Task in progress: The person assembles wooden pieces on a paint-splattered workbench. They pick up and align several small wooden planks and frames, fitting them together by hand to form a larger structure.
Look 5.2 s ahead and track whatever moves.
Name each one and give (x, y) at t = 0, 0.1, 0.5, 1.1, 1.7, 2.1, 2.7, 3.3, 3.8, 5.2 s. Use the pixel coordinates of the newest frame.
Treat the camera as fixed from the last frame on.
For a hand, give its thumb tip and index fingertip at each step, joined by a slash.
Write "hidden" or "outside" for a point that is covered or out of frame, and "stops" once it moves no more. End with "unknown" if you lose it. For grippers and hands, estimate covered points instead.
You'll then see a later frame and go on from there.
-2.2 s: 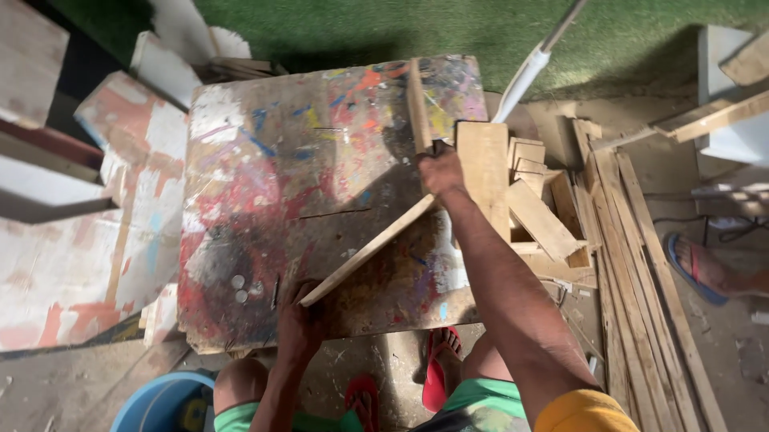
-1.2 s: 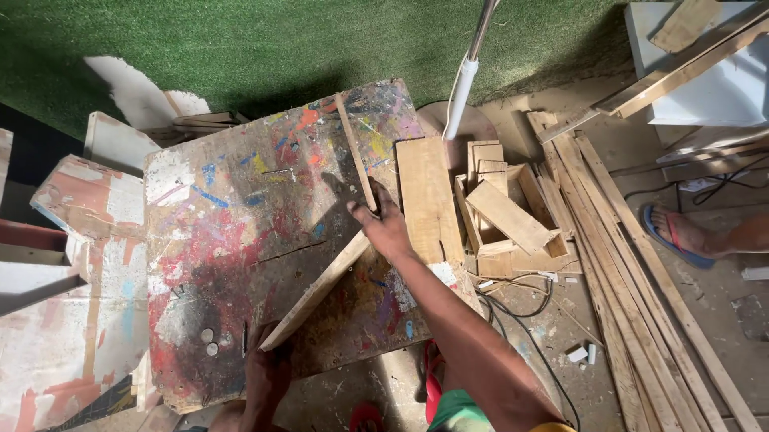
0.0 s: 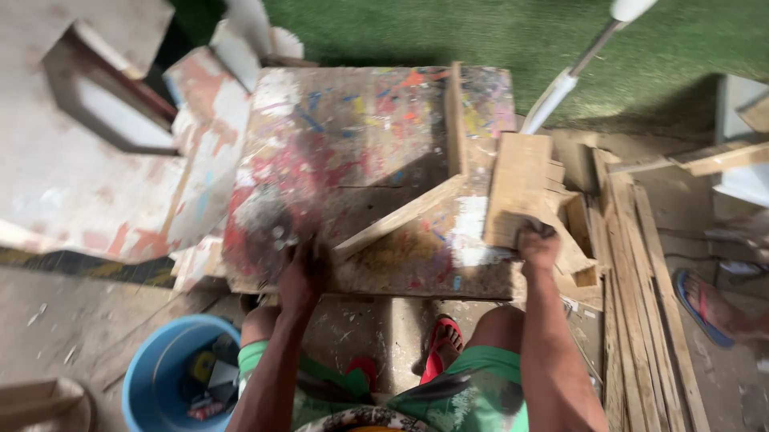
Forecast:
wooden plank: (399, 217) (399, 217) (399, 217) (399, 217) (399, 217) (399, 217) (399, 217) (399, 217) (399, 217) (411, 232)
pale wooden plank: (518, 190) (541, 193) (466, 136) (267, 195) (275, 205) (262, 204) (283, 214) (269, 202) (274, 208) (284, 213)
left hand: (325, 262)/(319, 245) (325, 262)/(317, 240) (284, 266)/(273, 247) (297, 247)/(288, 238) (296, 241)/(277, 219) (297, 244)/(280, 223) (299, 248)/(276, 224) (311, 248)/(288, 224) (303, 246)/(281, 223) (300, 220)/(296, 224)
right hand: (529, 221)/(534, 223) (546, 223)/(550, 229) (476, 202)/(490, 199) (287, 211)/(297, 199) (307, 237)/(300, 211) (272, 225)/(260, 190) (277, 222)/(278, 193) (266, 218)/(263, 188) (268, 222)/(266, 189) (416, 236)/(397, 231)

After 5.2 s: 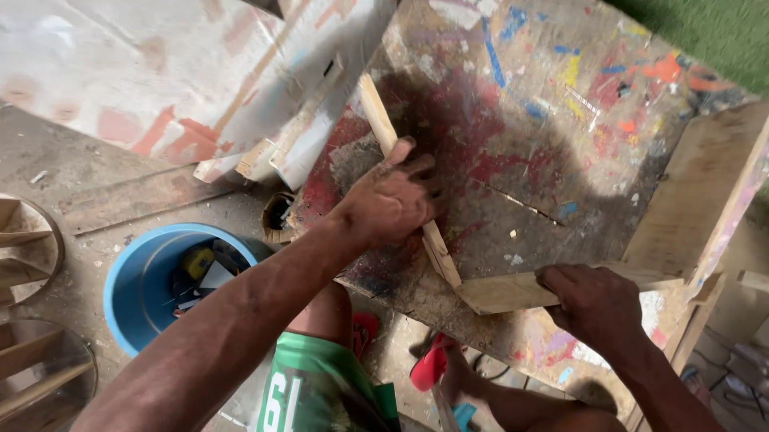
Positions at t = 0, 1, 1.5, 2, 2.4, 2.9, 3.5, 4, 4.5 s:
wooden plank: (555, 288) (563, 291) (561, 289) (565, 290) (563, 292) (557, 300) (562, 291) (558, 281) (555, 271)
pale wooden plank: (405, 180) (405, 173) (408, 171) (408, 171) (408, 178) (405, 185) (425, 206) stops
left hand: (429, 207)/(418, 208) (424, 220)/(429, 202) (436, 208)/(422, 210) (423, 213)/(418, 215) (425, 214)/(422, 216) (427, 217)/(425, 215) (444, 236)/(449, 234) (443, 231)/(444, 233) (457, 263)/(469, 257)
right hand: (562, 299)/(544, 283) (563, 306)/(540, 279) (589, 296)/(546, 269) (593, 300)/(569, 270) (596, 310)/(574, 273) (595, 310)/(570, 273) (593, 306)/(572, 269) (579, 293)/(563, 265) (575, 284)/(570, 270)

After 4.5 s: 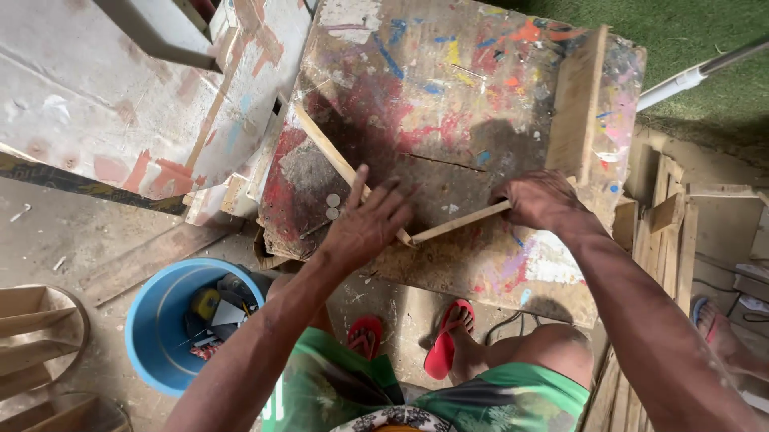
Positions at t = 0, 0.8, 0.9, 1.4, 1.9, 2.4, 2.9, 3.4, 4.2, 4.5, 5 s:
pale wooden plank: (351, 176) (358, 182) (356, 178) (355, 179) (355, 177) (358, 183) (364, 178) (366, 176) (363, 173) (370, 181) (366, 184)
left hand: (394, 220)/(400, 211) (421, 252)/(412, 228) (425, 257)/(410, 231) (424, 246)/(410, 232) (413, 233)/(416, 231) (421, 243)/(415, 239) (434, 246)/(422, 231) (433, 250)/(415, 234) (430, 250)/(417, 232) (449, 247)/(436, 229) (442, 246)/(436, 228)
right hand: (503, 217)/(499, 208) (510, 221)/(514, 213) (511, 222)/(515, 213) (512, 217)/(516, 212) (521, 222)/(507, 212) (513, 223)/(507, 216) (515, 211)/(496, 187) (584, 192)/(589, 165) (579, 170)/(572, 200) stops

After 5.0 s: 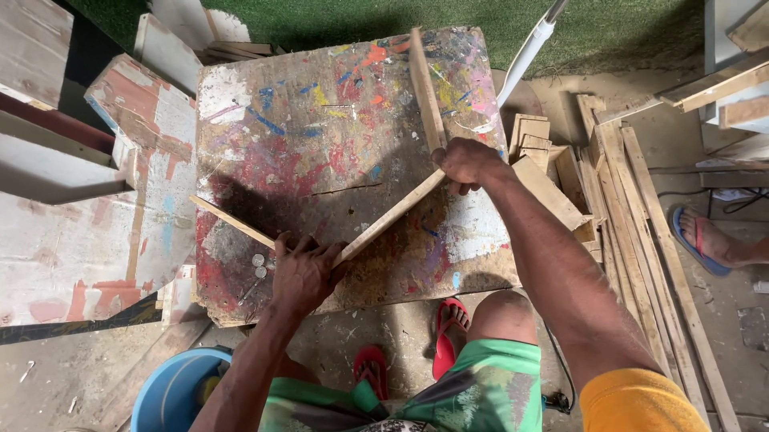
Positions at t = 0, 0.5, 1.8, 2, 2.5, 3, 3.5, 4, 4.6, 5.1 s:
wooden plank: (389, 217) (391, 211) (389, 214) (392, 212) (394, 212) (399, 206) (389, 215) (391, 220) (383, 222) (380, 223)
left hand: (348, 263)/(341, 249) (353, 259)/(337, 246) (362, 259)/(347, 243) (361, 259)/(348, 243) (359, 257)/(350, 243) (342, 239)/(334, 207) (299, 245)/(254, 249) (300, 252)/(256, 251) (299, 233)/(259, 242) (299, 242)/(257, 248)
right hand: (438, 153)/(452, 174) (430, 131)/(451, 158) (431, 141)/(440, 125) (432, 140)/(443, 123) (424, 136)/(440, 127) (420, 145)/(422, 146) (403, 159)/(424, 150) (408, 164)/(429, 151) (415, 148)/(424, 154) (421, 143)/(427, 143)

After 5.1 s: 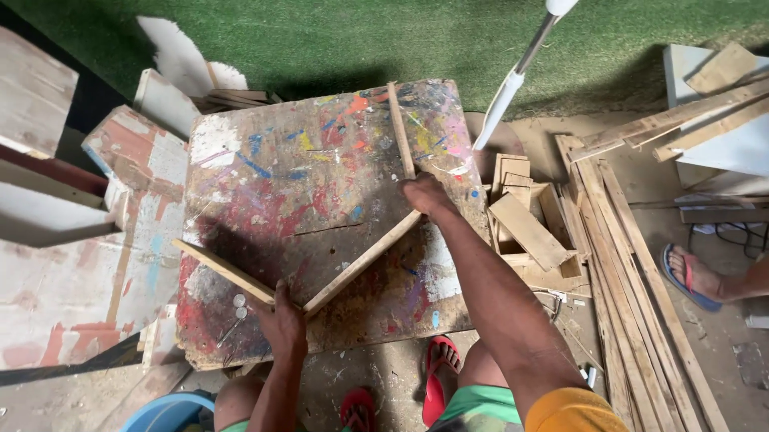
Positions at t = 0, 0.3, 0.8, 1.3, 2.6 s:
left hand: (280, 283)/(240, 289) (271, 274)/(242, 289) (210, 357)/(208, 337) (252, 420)/(234, 407) (465, 299)/(456, 272)
right hand: (399, 184)/(407, 183) (387, 190)/(405, 188) (490, 216)/(500, 200) unknown

